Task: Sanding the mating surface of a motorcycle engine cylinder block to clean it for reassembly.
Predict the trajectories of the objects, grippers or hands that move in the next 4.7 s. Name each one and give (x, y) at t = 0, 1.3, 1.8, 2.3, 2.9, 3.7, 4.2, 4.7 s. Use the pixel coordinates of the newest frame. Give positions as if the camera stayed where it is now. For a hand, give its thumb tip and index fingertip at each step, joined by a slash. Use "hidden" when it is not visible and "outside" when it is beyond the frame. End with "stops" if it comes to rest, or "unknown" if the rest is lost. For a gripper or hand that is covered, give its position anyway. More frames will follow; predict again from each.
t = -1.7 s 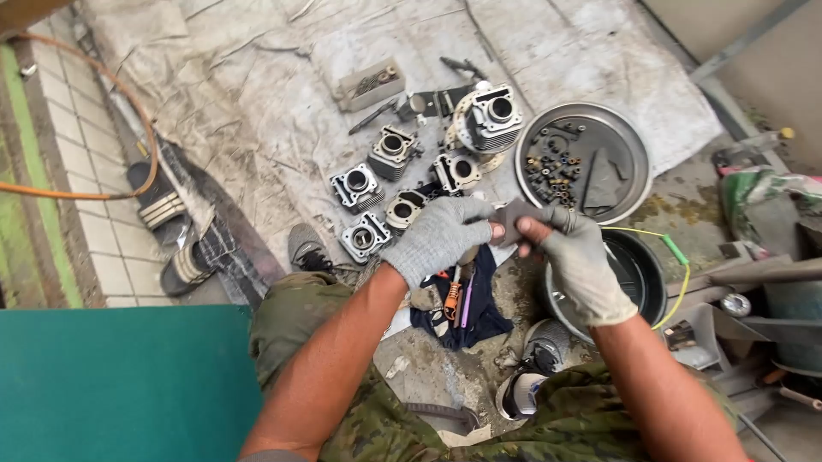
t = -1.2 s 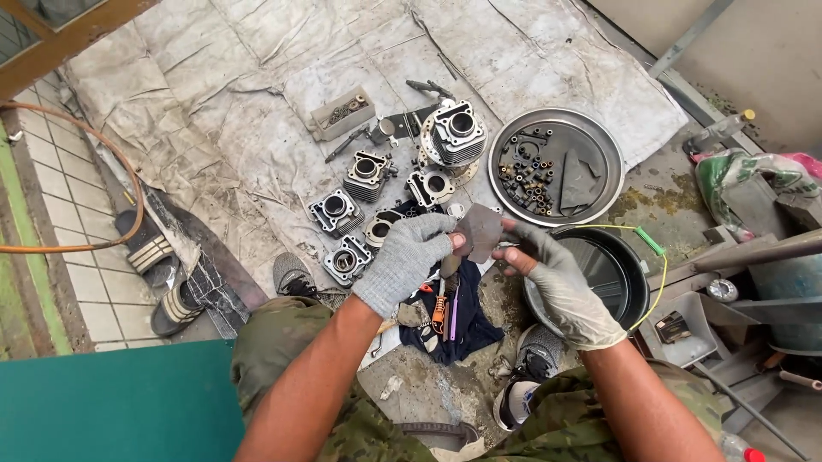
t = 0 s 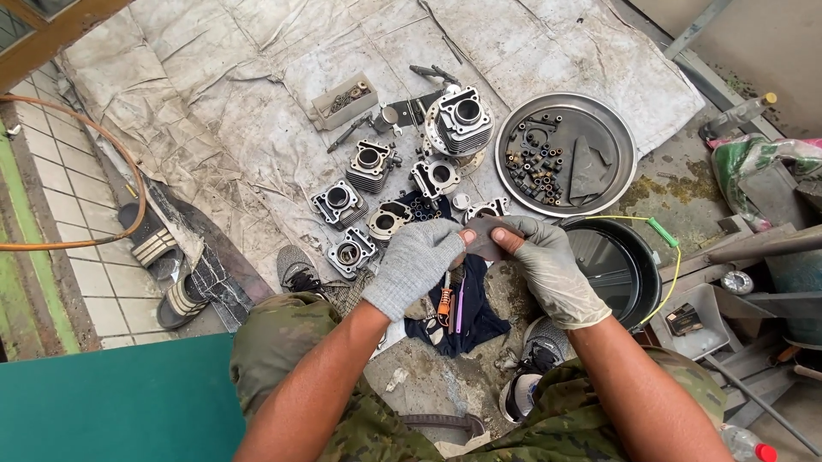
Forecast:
small piece of sandpaper: (485, 239) (478, 229) (479, 236) (479, 230) (483, 228) (476, 230) (468, 236) (463, 223)
left hand: (469, 234)/(471, 236) (462, 227)/(456, 218) (464, 230)/(461, 219) (457, 227)/(460, 219) (459, 229)/(458, 220) (458, 228)/(457, 222) (455, 214)/(458, 229) (445, 223)/(443, 196)
right hand: (487, 232)/(486, 226) (485, 230)/(479, 220) (482, 232)/(478, 229) (493, 218)/(484, 226) (474, 241)/(476, 229) (488, 228)/(480, 215) (472, 238)/(465, 223) (501, 218)/(501, 187)

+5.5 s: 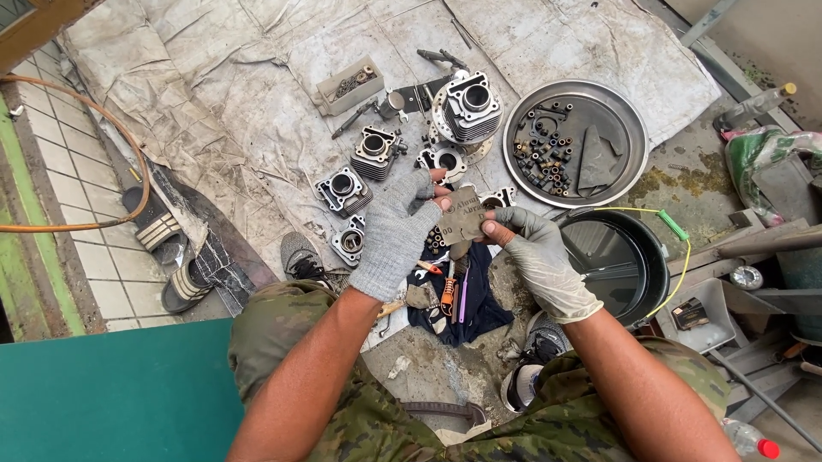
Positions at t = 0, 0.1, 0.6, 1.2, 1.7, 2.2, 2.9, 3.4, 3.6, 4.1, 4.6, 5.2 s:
left hand: (449, 197)/(443, 168) (450, 199)/(443, 171) (450, 197)/(449, 183) (444, 194)/(443, 178) (442, 192)/(443, 176) (440, 189)/(441, 175) (456, 211)/(457, 185) (461, 210)/(464, 189) (460, 208)/(462, 189) (448, 198)/(453, 180) (448, 200)/(451, 183) (443, 200)/(446, 181)
right hand: (482, 223)/(481, 211) (483, 219)/(483, 212) (486, 216)/(486, 212) (485, 219)/(486, 215) (474, 226)/(474, 222) stops

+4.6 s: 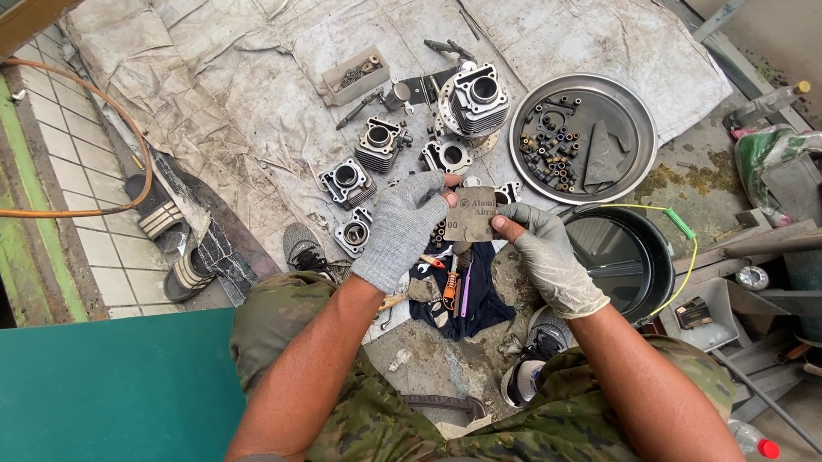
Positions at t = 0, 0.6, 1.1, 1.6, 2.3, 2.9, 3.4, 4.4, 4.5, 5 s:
small piece of sandpaper: (471, 213) (471, 213) (472, 210) (471, 214) (447, 221) (441, 217) (462, 197) (489, 204) stops
left hand: (455, 192)/(458, 174) (450, 191)/(452, 172) (444, 190)/(443, 170) (457, 192)/(457, 172) (440, 194)/(438, 177) (433, 196)/(433, 180) (406, 187)/(407, 175) (359, 235)/(351, 230) (359, 242)/(349, 243) (365, 250)/(357, 247)
right hand: (490, 218)/(486, 218) (486, 215)/(482, 217) (492, 213)/(489, 212) (490, 212)/(487, 210) (454, 244)/(443, 213) (455, 232)/(440, 206) (469, 209)/(459, 191) (495, 207)/(482, 192) stops

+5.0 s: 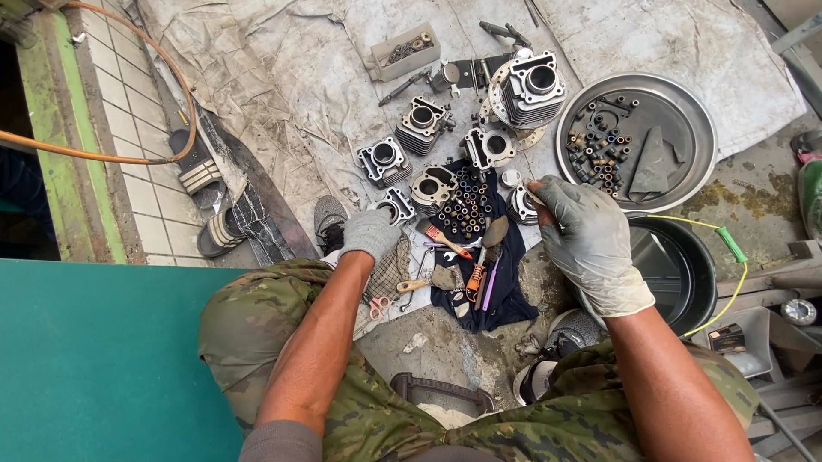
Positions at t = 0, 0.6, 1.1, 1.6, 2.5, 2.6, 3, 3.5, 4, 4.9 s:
small piece of sandpaper: (534, 198) (526, 197) (518, 198) (518, 200) (520, 205) stops
left hand: (398, 229)/(389, 226) (454, 256)/(444, 242) (458, 258)/(453, 260) (472, 254)/(464, 245) (461, 243)/(458, 244) (459, 243)/(457, 244) (459, 241)/(458, 243) (457, 244)/(456, 247) stops
right hand: (542, 204)/(531, 186) (534, 206)/(523, 187) (529, 208)/(517, 190) (528, 208)/(516, 191) (526, 208)/(516, 201) (524, 207)/(516, 201) (524, 208)/(516, 203) (526, 209)/(516, 204) stops

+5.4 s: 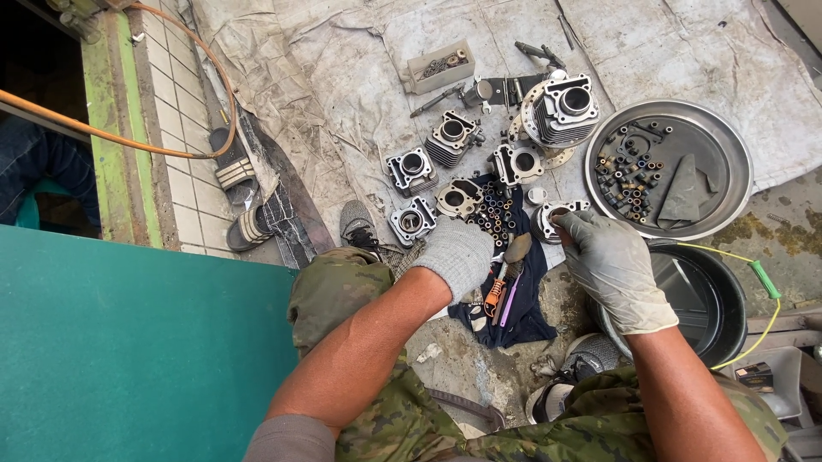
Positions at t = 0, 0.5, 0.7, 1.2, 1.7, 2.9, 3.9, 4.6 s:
small piece of sandpaper: (557, 227) (563, 227) (564, 229) (564, 222) (578, 219) (579, 210) (566, 218) (573, 218)
left hand: (478, 260)/(474, 260) (445, 224)/(442, 226) (442, 225)/(433, 222) (455, 238)/(443, 233) (445, 232)/(434, 226) (411, 248)/(402, 252) (412, 227)/(390, 239) (409, 236)/(397, 245)
right hand: (562, 232)/(556, 226) (567, 232)/(562, 228) (567, 233)/(559, 225) (574, 205)/(569, 210) (583, 199)/(580, 198) (567, 197)/(565, 193) (565, 222)/(563, 213) (571, 220)/(567, 213)

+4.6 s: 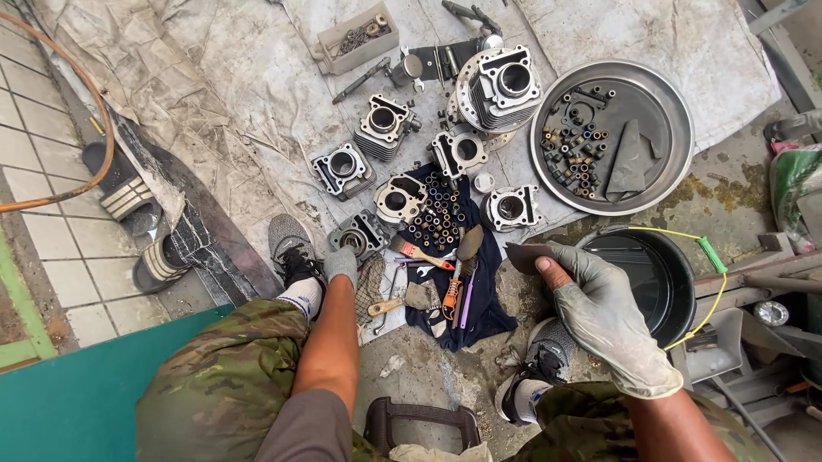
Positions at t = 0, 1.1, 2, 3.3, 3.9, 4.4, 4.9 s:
small piece of sandpaper: (530, 258) hidden hidden hidden (503, 303) (589, 276) (639, 330)
finned engine cylinder block: (358, 239) (479, 285) (505, 307) (523, 370) (596, 461) (594, 403) (618, 443)
left hand: (354, 245)/(343, 254) (443, 291)/(451, 267) (482, 296)/(462, 257) outside/(494, 331) outside/(584, 461) (554, 444)/(535, 349) (567, 452)/(571, 394)
right hand: (528, 263)/(522, 250) (539, 259)/(529, 259) (547, 272)/(534, 266) (532, 280)/(510, 283) (521, 292)/(510, 343) (597, 262)/(590, 261) (665, 317)/(640, 316)

